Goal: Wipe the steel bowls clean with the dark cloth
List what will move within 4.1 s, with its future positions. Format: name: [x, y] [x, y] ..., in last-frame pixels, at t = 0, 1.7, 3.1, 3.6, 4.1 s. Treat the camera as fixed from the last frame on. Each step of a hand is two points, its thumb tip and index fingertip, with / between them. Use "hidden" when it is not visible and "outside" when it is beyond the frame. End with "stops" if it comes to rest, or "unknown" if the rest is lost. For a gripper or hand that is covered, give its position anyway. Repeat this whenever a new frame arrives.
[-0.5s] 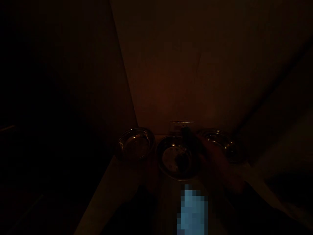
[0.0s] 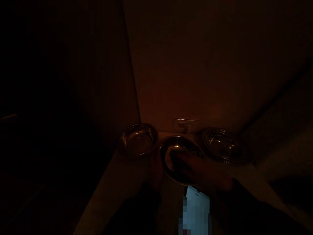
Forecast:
dark green cloth: [181, 163] [177, 171] [169, 178] [176, 177] [179, 173]
round steel bowl: [182, 160] [182, 166] [181, 160] stops
right hand: [182, 168]/[172, 157] [175, 174]/[163, 167] [167, 180]/[164, 174] [174, 187]/[169, 184] [185, 187]/[173, 181]

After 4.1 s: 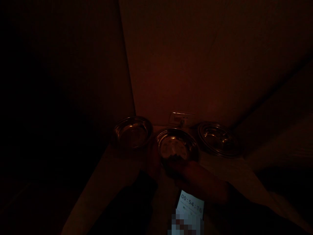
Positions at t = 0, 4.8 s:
round steel bowl: [177, 151] [182, 158]
right hand: [179, 179]/[168, 173] [171, 181]/[167, 179]

